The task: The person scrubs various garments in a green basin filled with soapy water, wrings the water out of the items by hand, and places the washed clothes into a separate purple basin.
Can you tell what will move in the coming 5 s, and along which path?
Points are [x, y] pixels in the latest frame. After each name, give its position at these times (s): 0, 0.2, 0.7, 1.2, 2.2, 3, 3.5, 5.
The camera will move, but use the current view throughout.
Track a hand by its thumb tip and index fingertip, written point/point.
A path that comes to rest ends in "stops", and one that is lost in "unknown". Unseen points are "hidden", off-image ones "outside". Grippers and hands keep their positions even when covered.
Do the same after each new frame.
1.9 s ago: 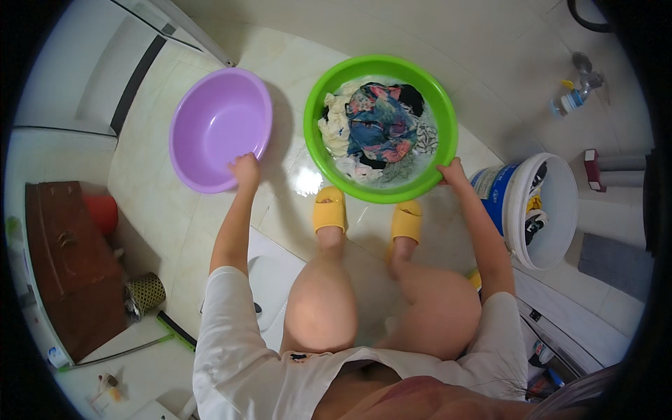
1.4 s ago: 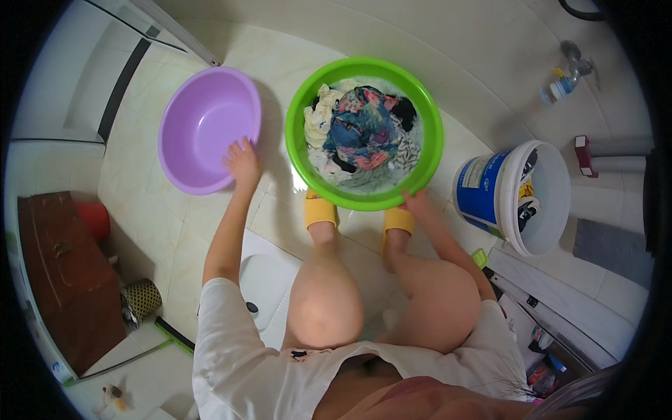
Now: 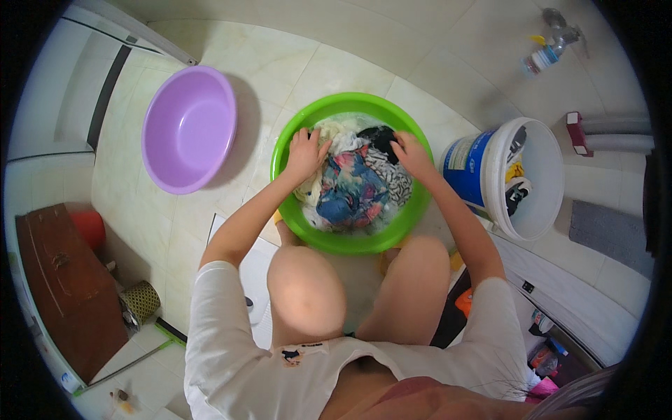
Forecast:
dark grey garment: hidden hidden [326, 142] [326, 142] [326, 142] [340, 160] [335, 198] [336, 208]
cream garment: [324, 147] [327, 137] [346, 185] [338, 158] [348, 215] [304, 166] stops
white garment with small print: [346, 139] [343, 141] [359, 210] [360, 159] [372, 188] stops
left hand: [331, 144]/[318, 130] [336, 138]/[321, 123] [350, 194]/[346, 185] [344, 155]/[349, 144] [340, 207]/[341, 204] [334, 163]/[324, 155] [333, 175]/[330, 170] [322, 145]/[321, 137]
right hand: [392, 144]/[395, 132] [349, 131]/[355, 120] [361, 191]/[364, 184] [362, 137]/[363, 136] [362, 218]/[365, 200] [349, 157]/[352, 162] [365, 241]/[369, 236] [361, 143]/[365, 136]

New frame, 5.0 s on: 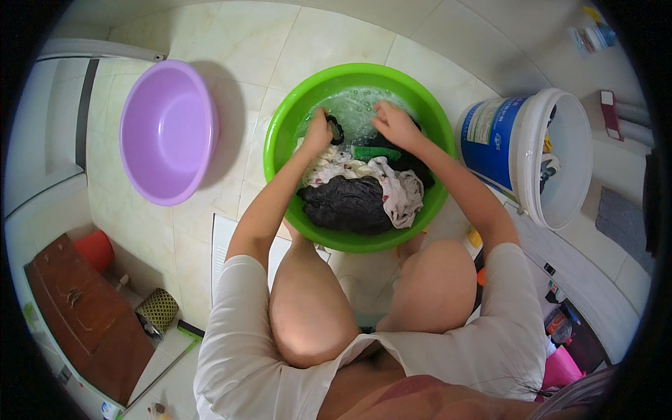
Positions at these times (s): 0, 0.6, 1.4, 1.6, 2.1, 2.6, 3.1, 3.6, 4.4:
black hair scrunchie: [335, 130] [336, 129] [342, 130] [348, 131] [343, 123] [342, 128] [334, 136] [337, 115] [273, 83]
small green garment with grey band: [375, 154] [375, 154] [375, 154] [375, 154] [375, 154] [375, 154] [375, 154] [375, 154] [361, 140]
left hand: [329, 121]/[327, 112] [335, 113]/[336, 116] [326, 109]/[333, 116] [346, 119]/[344, 120] [336, 114]/[338, 112] [337, 114]/[344, 119] [329, 117]/[325, 114] [328, 92]/[340, 100] [286, 69]/[287, 81]
right hand: [373, 117]/[378, 109] [334, 120]/[338, 113] [357, 121]/[357, 119] [349, 121]/[351, 117] [349, 110]/[350, 122] [341, 114]/[346, 115] [339, 128]/[343, 125] [352, 108]/[360, 106] [377, 136]/[383, 132]

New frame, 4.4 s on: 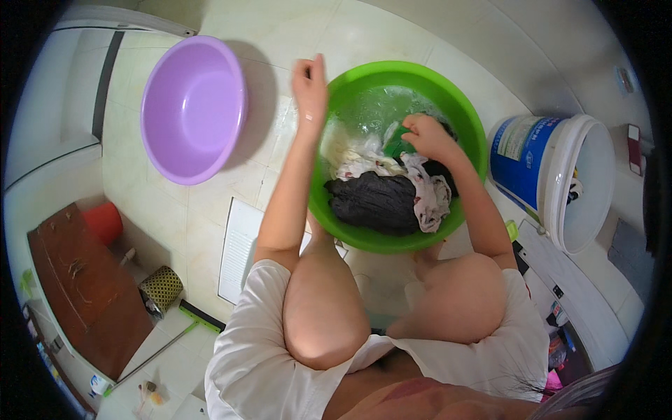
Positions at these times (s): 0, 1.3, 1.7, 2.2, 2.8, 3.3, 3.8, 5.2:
black hair scrunchie: [309, 72] [295, 74] stops
small green garment with grey band: [399, 142] [357, 120] [379, 115] [359, 125] [372, 138] [383, 118] [356, 120] [375, 118]
left hand: [318, 59]/[318, 72] [350, 107]/[371, 118] [358, 100]/[364, 105] [361, 109]/[371, 112] [350, 115]/[346, 116] [357, 102]/[372, 109] [355, 110]/[362, 113] [353, 104]/[368, 109]
right hand: [405, 137]/[410, 134] [348, 136]/[348, 132] [388, 103]/[395, 97] [343, 143]/[346, 135] [362, 109]/[370, 106] [395, 91]/[401, 99] [340, 135]/[349, 132] [385, 99]/[389, 98]

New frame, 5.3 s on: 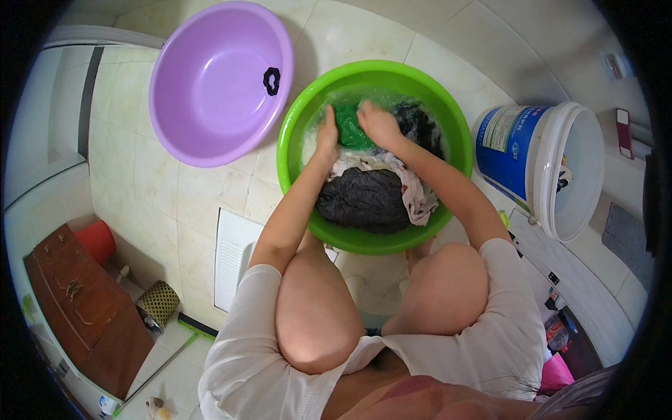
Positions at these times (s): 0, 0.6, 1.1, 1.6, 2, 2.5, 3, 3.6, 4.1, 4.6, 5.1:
small green garment with grey band: [351, 125] [362, 114] [391, 130] [391, 131] [391, 130] [225, 83] [230, 96] stops
dark grey garment: [363, 201] [363, 201] [363, 201] [363, 201] [363, 201] [363, 201] [363, 201] [363, 201] [363, 201] [391, 201] [361, 123]
black garment: [417, 128] [417, 128] [417, 128] [417, 128] [417, 128] [404, 127] [403, 153] [427, 179] [412, 141] [382, 131] [401, 151]
white garment with small print: [411, 186] [411, 186] [411, 186] [411, 186] [411, 186] [411, 186] [407, 196] [346, 175] [390, 171] [382, 211] [382, 211]
left hand: [326, 107]/[338, 111] [360, 105]/[375, 109] [407, 130]/[399, 142] [408, 139]/[406, 137] [402, 141]/[398, 139] [256, 84]/[222, 86] [366, 144]/[357, 139] [339, 136]/[338, 142] [349, 142]/[338, 128] [379, 189]/[384, 163] [340, 104]/[332, 87]
right hand: [365, 110]/[372, 109] [376, 100]/[372, 93] [387, 106]/[379, 103] [381, 102]/[374, 109] [388, 96]/[385, 99] [395, 129]/[412, 109] [407, 134]/[407, 130] [454, 168]/[447, 146] [396, 124]/[403, 106] [385, 124]/[393, 118] [408, 173]/[409, 173]

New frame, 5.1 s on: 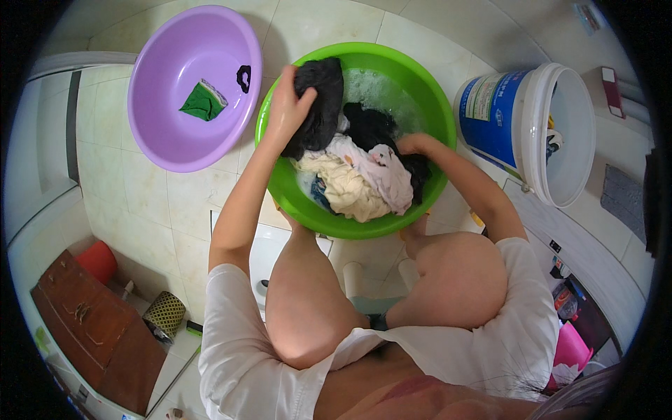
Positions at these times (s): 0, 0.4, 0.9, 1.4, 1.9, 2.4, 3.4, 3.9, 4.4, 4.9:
blue floral garment: [320, 193] [320, 193] [320, 193] [352, 182] [355, 150] [351, 106] [371, 91] [377, 90] [368, 86] [374, 102]
dark grey garment: [317, 105] [308, 119] [302, 123] stops
black garment: [376, 130] [375, 108] stops
cream garment: [344, 187] [344, 187] [371, 145] [380, 161] stops
left hand: [312, 92]/[303, 76] [333, 105]/[328, 90] [329, 148]/[321, 133] [330, 185]/[335, 171] [291, 138]/[314, 121] [321, 104]/[324, 90] [349, 109]/[346, 101] [297, 91]/[299, 88] [346, 93]/[335, 93] [329, 94]/[340, 91]
right hand: [395, 154]/[396, 153] [399, 146]/[399, 138] [383, 119]/[379, 120] [378, 114]/[373, 104] [369, 155]/[369, 136] [365, 129]/[364, 120] [379, 88]/[378, 93] [407, 85]/[417, 83] [376, 90]/[378, 78] [342, 96]/[348, 93]

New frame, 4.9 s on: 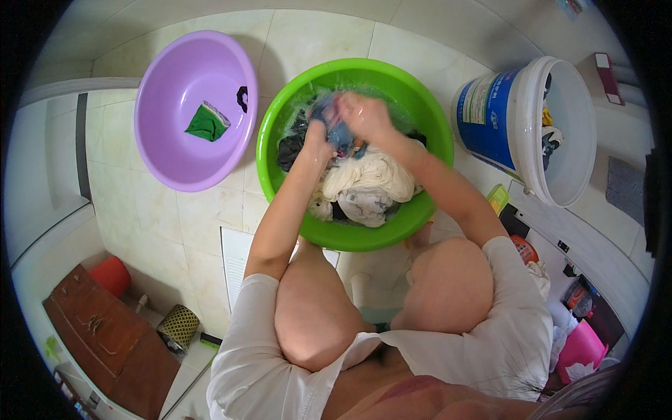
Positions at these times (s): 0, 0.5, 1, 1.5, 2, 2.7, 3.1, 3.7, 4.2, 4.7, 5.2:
blue floral garment: [338, 124] [336, 123] [328, 123] [336, 128] [333, 120] [374, 134] [387, 127] [372, 160] hidden [326, 95] [325, 114]
left hand: [310, 112]/[321, 107] [310, 109]/[322, 111] [307, 101]/[313, 102] [306, 113]/[313, 118] [287, 128]/[284, 129] [343, 145]/[339, 110] [312, 128]/[303, 116] outside unknown
right hand: [320, 115]/[326, 110] [351, 95]/[360, 94] [324, 111]/[329, 102] [347, 95]/[361, 99] [388, 92]/[397, 88] [402, 113]/[412, 102] [497, 73]/[502, 64] [430, 17]/outside [406, 53]/[393, 52] [381, 88]/[381, 83] [365, 107]/[368, 102]

